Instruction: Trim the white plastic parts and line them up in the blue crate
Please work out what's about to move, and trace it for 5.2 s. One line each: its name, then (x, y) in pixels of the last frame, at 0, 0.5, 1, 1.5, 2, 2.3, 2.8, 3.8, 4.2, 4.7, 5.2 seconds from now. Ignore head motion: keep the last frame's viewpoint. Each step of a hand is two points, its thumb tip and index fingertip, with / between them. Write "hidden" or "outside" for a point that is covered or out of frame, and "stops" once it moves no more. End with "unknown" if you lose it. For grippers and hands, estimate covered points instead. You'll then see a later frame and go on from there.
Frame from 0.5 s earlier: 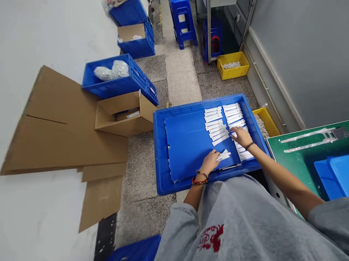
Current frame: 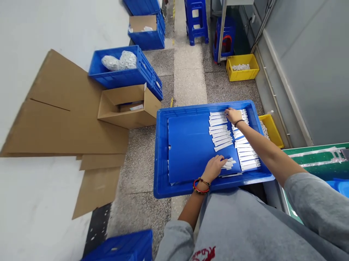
bunch of white plastic strips: (228, 164) (230, 161) (228, 161) (229, 160) (230, 161) (230, 161) (229, 160) (224, 161) (221, 159) (219, 157) (222, 156)
left hand: (220, 165)/(228, 161) (220, 161)/(228, 158) (221, 162)/(228, 159) (221, 162)/(228, 158) (221, 162)/(229, 159) (222, 163)/(229, 160) (222, 162)/(228, 159) (216, 165)/(223, 160) (209, 165)/(219, 159) (207, 163)/(211, 156) (214, 162)/(217, 160)
right hand: (224, 117)/(225, 113) (224, 120)/(223, 118) (226, 115)/(226, 113) (224, 121)/(223, 119) (223, 128)/(224, 126) (228, 129)/(227, 127) (229, 136)/(228, 134) (232, 159)/(229, 156) (230, 156)/(230, 154) (236, 157)/(233, 151) (233, 155)/(230, 151)

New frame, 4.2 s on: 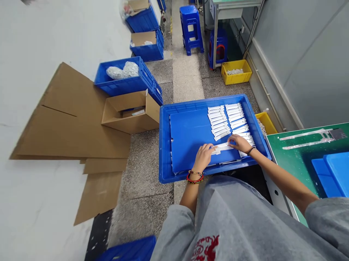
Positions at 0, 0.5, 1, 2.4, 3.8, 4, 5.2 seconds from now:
left hand: (209, 153)/(218, 147) (207, 152)/(210, 146) (213, 152)/(216, 150) unknown
right hand: (229, 145)/(228, 144) (234, 146)/(231, 141) (231, 145)/(228, 141) (226, 152)/(226, 149) (229, 150)/(228, 148) (227, 148)/(227, 148) (232, 148)/(230, 145)

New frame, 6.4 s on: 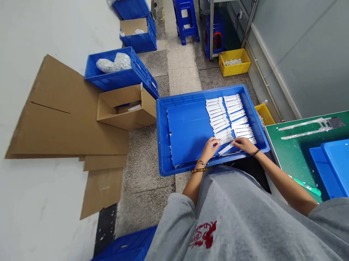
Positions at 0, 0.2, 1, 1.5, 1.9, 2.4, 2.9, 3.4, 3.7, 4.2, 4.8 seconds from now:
left hand: (220, 144)/(222, 141) (221, 147)/(223, 143) (218, 150)/(219, 149) (218, 148)/(220, 151) (220, 152)/(221, 151) (220, 145)/(222, 146) (223, 153)/(223, 151) (224, 149)/(223, 149) (219, 144)/(220, 142) (218, 141)/(220, 139) (217, 141)/(214, 133)
right hand: (231, 143)/(233, 147) (231, 144)/(232, 145) (233, 150)/(232, 148) (234, 145)/(233, 144) (231, 149)/(233, 147) (231, 145)/(232, 143) (234, 149)/(233, 147) (235, 149)/(233, 147) (233, 142)/(230, 136) (231, 136)/(228, 131) (229, 128)/(226, 124)

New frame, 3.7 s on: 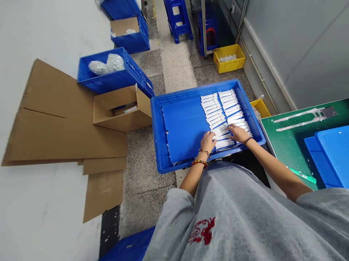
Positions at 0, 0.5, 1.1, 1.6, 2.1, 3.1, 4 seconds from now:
left hand: (216, 140)/(217, 137) (215, 137)/(216, 135) (213, 137)/(211, 129) (212, 127)/(207, 124) (213, 126)/(209, 122) (215, 122)/(207, 116) (218, 116)/(210, 107)
right hand: (229, 137)/(226, 132) (228, 131)/(224, 126) (225, 123)/(222, 120) (223, 121)/(221, 116) (221, 116)/(220, 112) (214, 118)/(216, 107) (216, 118)/(215, 107)

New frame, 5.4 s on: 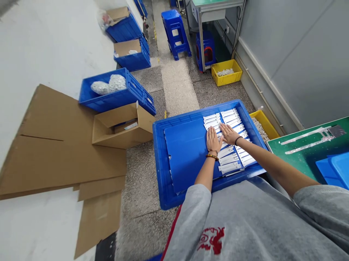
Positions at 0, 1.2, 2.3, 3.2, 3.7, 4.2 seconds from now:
left hand: (222, 136)/(214, 127) (219, 135)/(214, 128) (219, 135)/(213, 128) (215, 132)/(212, 124) (229, 146)/(229, 132) (273, 165)/(288, 151)
right hand: (220, 138)/(220, 126) (219, 136)/(215, 123) (219, 136)/(216, 124) (247, 166)/(243, 158) (244, 167)/(242, 162) (276, 188)/(275, 191)

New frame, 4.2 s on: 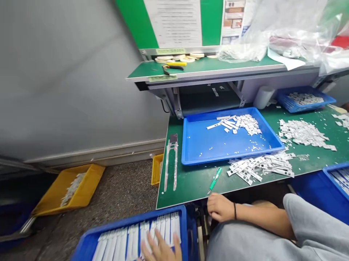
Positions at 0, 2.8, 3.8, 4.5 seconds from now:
round wooden stool: (264, 205) (273, 234) (263, 205) (266, 208)
left hand: (181, 227)/(164, 216) (261, 170)/(267, 158) (261, 171)/(267, 158) (264, 173)/(265, 158)
right hand: (210, 214)/(212, 216) (291, 231)/(296, 235) (276, 192)/(281, 194) (282, 205)/(286, 207)

